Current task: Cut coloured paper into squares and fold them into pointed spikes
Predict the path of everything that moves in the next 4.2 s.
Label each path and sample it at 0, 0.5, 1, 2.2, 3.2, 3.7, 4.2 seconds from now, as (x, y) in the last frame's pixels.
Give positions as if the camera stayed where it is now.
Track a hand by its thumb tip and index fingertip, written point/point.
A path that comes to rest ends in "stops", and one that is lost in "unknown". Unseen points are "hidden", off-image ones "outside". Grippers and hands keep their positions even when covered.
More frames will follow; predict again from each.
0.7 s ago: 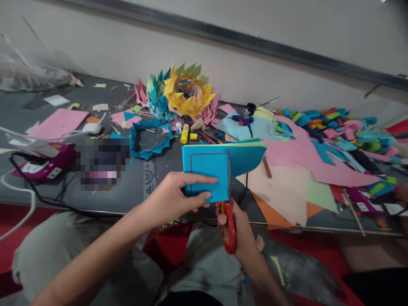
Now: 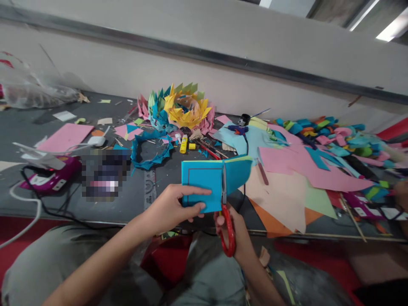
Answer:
red and yellow handled scissors: (225, 209) (228, 211) (229, 215) (214, 225) (216, 224) (217, 224) hidden
blue and green paper stack with drawn outline: (205, 184) (196, 183) (187, 172) (186, 168) (186, 171) (187, 173) (191, 175)
left hand: (205, 207)/(210, 196) (198, 201)/(200, 177) (195, 188)/(190, 165) (195, 183)/(190, 160) (195, 189)/(193, 163) (194, 192)/(195, 166) (197, 195)/(198, 168)
right hand: (222, 200)/(214, 214) (240, 225)/(210, 214) (248, 227)/(208, 219) (212, 233)/(202, 226) (212, 215)/(206, 227) (211, 219)/(207, 227) unknown

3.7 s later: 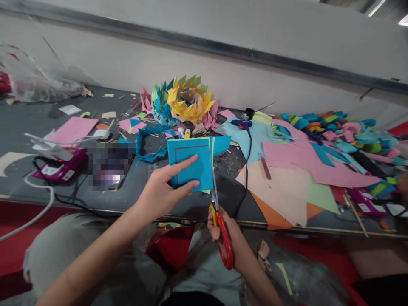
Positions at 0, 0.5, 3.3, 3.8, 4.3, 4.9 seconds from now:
blue and green paper stack with drawn outline: (190, 164) (193, 167) (191, 170) (192, 170) (195, 172) (201, 178)
left hand: (197, 182)/(197, 158) (199, 186)/(201, 160) (198, 185)/(196, 162) (199, 185)/(198, 162) (201, 189)/(200, 164) (205, 195)/(207, 171)

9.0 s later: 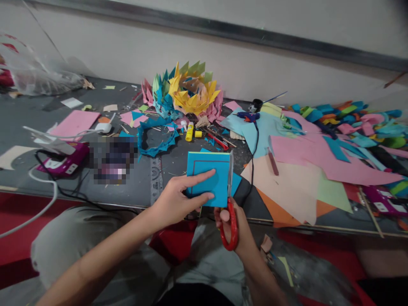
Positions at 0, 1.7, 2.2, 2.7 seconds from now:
red and yellow handled scissors: (230, 204) (252, 183) (238, 198) (224, 212)
blue and green paper stack with drawn outline: (208, 178) (213, 182) (193, 158) (193, 159)
left hand: (212, 196)/(214, 172) (208, 192)/(214, 186) (196, 172)/(195, 163) (199, 172)/(199, 165)
right hand: (222, 197)/(216, 205) (221, 190)/(228, 183) unknown

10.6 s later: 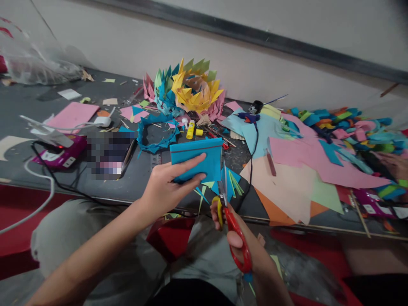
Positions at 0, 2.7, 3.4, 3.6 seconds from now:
red and yellow handled scissors: (228, 212) (228, 209) (231, 197) (253, 184)
blue and green paper stack with drawn outline: (197, 162) (200, 165) (201, 170) (209, 175)
left hand: (201, 176)/(206, 156) (207, 177)/(205, 157) (207, 181)/(207, 162) (213, 189)/(214, 170)
right hand: (224, 203)/(213, 210) (223, 203)/(215, 210) (216, 200)/(217, 202) (222, 186)/(232, 186)

